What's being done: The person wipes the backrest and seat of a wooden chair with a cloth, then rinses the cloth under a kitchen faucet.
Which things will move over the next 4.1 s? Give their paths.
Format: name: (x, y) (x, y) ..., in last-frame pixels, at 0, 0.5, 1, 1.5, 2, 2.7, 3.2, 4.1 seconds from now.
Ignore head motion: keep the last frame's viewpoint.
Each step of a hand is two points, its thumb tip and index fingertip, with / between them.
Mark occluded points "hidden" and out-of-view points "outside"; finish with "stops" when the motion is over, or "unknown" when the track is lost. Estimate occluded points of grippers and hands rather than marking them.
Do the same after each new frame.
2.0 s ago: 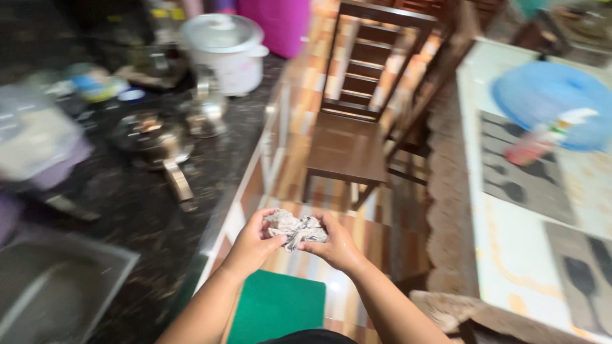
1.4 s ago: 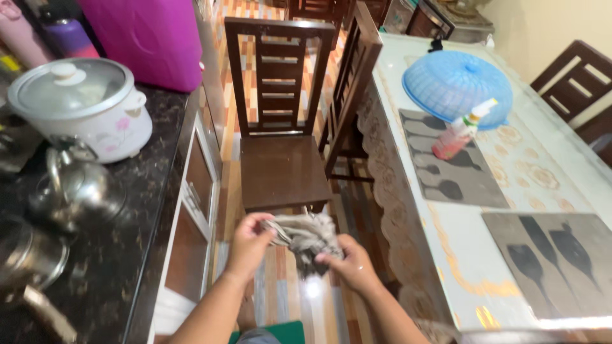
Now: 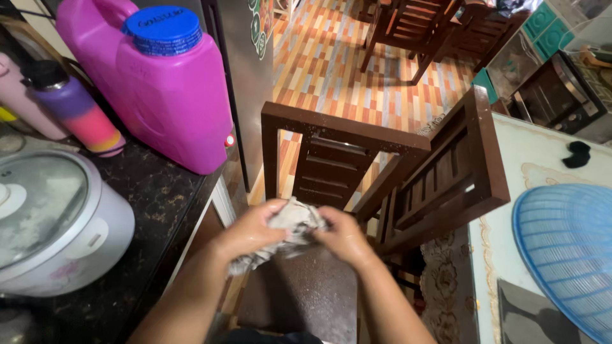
gray-white patterned cloth: (290, 229) (293, 192) (295, 181) (298, 197) (297, 202) (276, 220) (307, 199) (293, 211)
left hand: (293, 234)/(299, 203) (260, 171)/(271, 176) (289, 186)/(309, 163) (287, 207)/(300, 173) (254, 176)/(262, 170) (265, 169)/(266, 170) (265, 202)/(260, 194) (283, 226)/(278, 225)
right hand: (311, 233)/(309, 225) (361, 191)/(358, 188) (285, 219)/(313, 177) (313, 194)/(304, 181) (344, 189)/(337, 188) (313, 198)/(313, 188) (350, 185)/(356, 175) (304, 215)/(305, 211)

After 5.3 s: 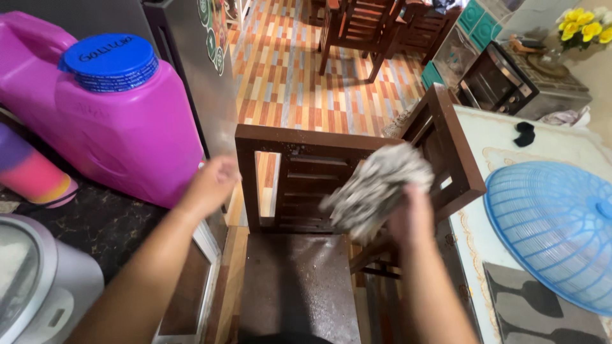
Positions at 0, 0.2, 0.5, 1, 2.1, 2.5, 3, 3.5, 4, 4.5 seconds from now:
gray-white patterned cloth: (378, 187) (403, 134) (324, 144) (394, 152) (349, 151) (308, 137) (383, 196) (267, 159) (352, 161) (340, 163)
left hand: (240, 178)/(236, 164) (236, 129)/(233, 116) (240, 133)/(242, 126) (237, 129)/(242, 122) (234, 128)/(241, 123) (236, 136)/(242, 127) (238, 104)/(244, 100) (254, 116)/(255, 114) (267, 107)/(260, 114) (283, 126)/(276, 113)
right hand: (406, 181)/(400, 161) (391, 140)/(394, 130) (273, 151)/(286, 124) (386, 150)/(393, 130) (311, 152)/(324, 133) (308, 136)/(310, 124) (417, 186)/(412, 183) (241, 175)/(249, 160) (344, 168)/(348, 159) (331, 170)/(336, 163)

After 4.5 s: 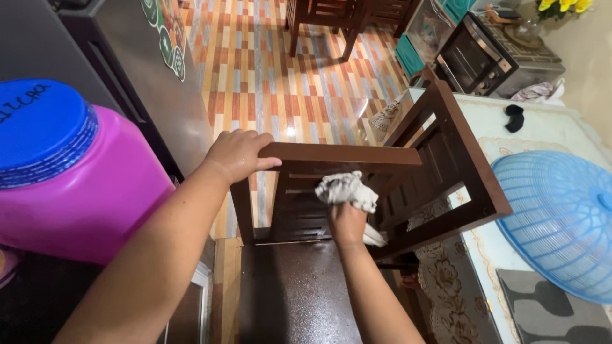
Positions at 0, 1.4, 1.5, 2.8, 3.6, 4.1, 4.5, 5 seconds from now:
gray-white patterned cloth: (346, 192) (305, 184) (334, 201) (331, 188) (331, 223) (280, 207) (311, 213) (341, 221)
left hand: (278, 163)/(266, 145) (281, 150)/(258, 137) (282, 147)/(258, 134) (281, 139)/(259, 128) (282, 133)/(260, 121) (281, 131)/(260, 118) (282, 132)/(261, 119) (281, 137)/(260, 124)
right hand: (337, 201)/(341, 191) (315, 205)/(312, 194) (338, 213)/(334, 210) (329, 204)/(331, 193) (337, 235)/(337, 219) (292, 205)/(289, 202) (289, 206)/(290, 202) (328, 237)/(325, 232)

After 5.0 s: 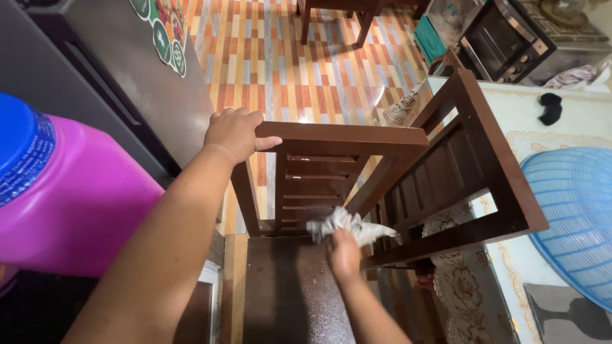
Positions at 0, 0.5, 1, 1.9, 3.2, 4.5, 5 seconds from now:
gray-white patterned cloth: (348, 227) (320, 223) (293, 190) (311, 289) (329, 260) (308, 238) (326, 186)
left hand: (278, 142)/(256, 127) (279, 147)/(256, 131) (278, 146)/(255, 130) (279, 152)/(256, 135) (280, 155)/(258, 135) (281, 123)/(260, 108) (279, 91)/(266, 74)
right hand: (334, 245)/(331, 238) (322, 241)/(323, 224) (296, 207)/(293, 194) (334, 260)/(325, 252) (337, 280)/(328, 273) (329, 239)/(321, 228) (328, 199)/(330, 185)

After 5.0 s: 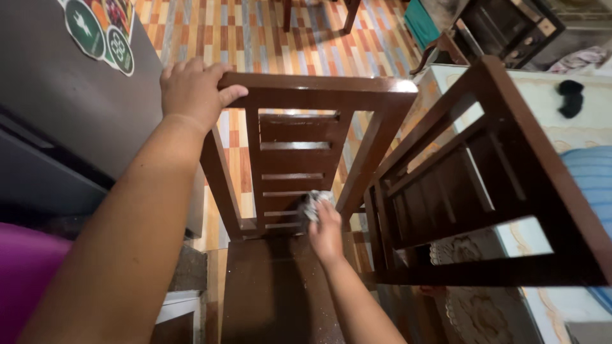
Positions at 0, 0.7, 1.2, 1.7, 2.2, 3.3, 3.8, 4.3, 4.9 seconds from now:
gray-white patterned cloth: (317, 205) (310, 210) (292, 212) (272, 224) (319, 230) (298, 260) (281, 241) (286, 239) (371, 171)
left hand: (246, 92)/(227, 69) (221, 141)/(205, 123) (220, 137)/(207, 116) (222, 143)/(208, 124) (219, 149)/(208, 129) (221, 144)/(210, 125) (222, 145)/(211, 126) (222, 145)/(212, 126) (223, 142)/(209, 121)
right hand: (319, 221)/(320, 203) (311, 211)/(308, 199) (301, 201)/(303, 198) (283, 241)/(269, 225) (303, 238)/(297, 227) (319, 262)/(320, 256) (265, 242)/(265, 245) (283, 252)/(291, 239) (385, 164)/(403, 155)

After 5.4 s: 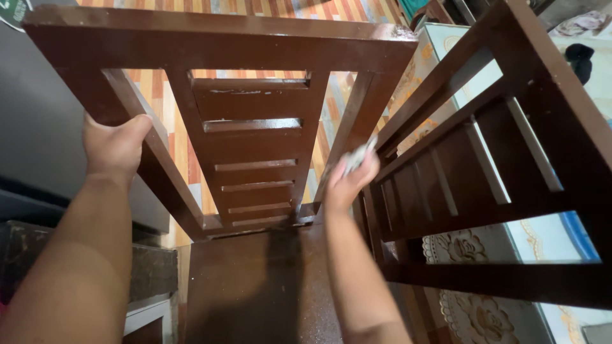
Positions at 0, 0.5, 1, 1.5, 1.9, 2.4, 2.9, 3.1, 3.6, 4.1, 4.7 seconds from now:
gray-white patterned cloth: (356, 160) (343, 64) (352, 151) (381, 121) (326, 212) (324, 176) (214, 86) (247, 87) (207, 166) (201, 179) (217, 217)
left hand: (146, 118)/(121, 88) (149, 113)/(128, 82) (145, 121)/(127, 95) (146, 114)/(128, 87) (148, 117)/(134, 91) (144, 120)/(128, 92) (145, 127)/(124, 95) (145, 128)/(124, 101) (145, 124)/(126, 98) (149, 112)/(132, 86) (161, 136)/(146, 120)
right hand: (348, 161)/(372, 149) (361, 104)/(350, 82) (322, 176)/(322, 157) (340, 150)/(333, 131) (309, 227)/(307, 213) (362, 175)/(352, 154) (168, 131)/(150, 83) (235, 140)/(206, 100) (198, 180)/(190, 153) (211, 194)/(192, 183) (232, 227)/(211, 220)

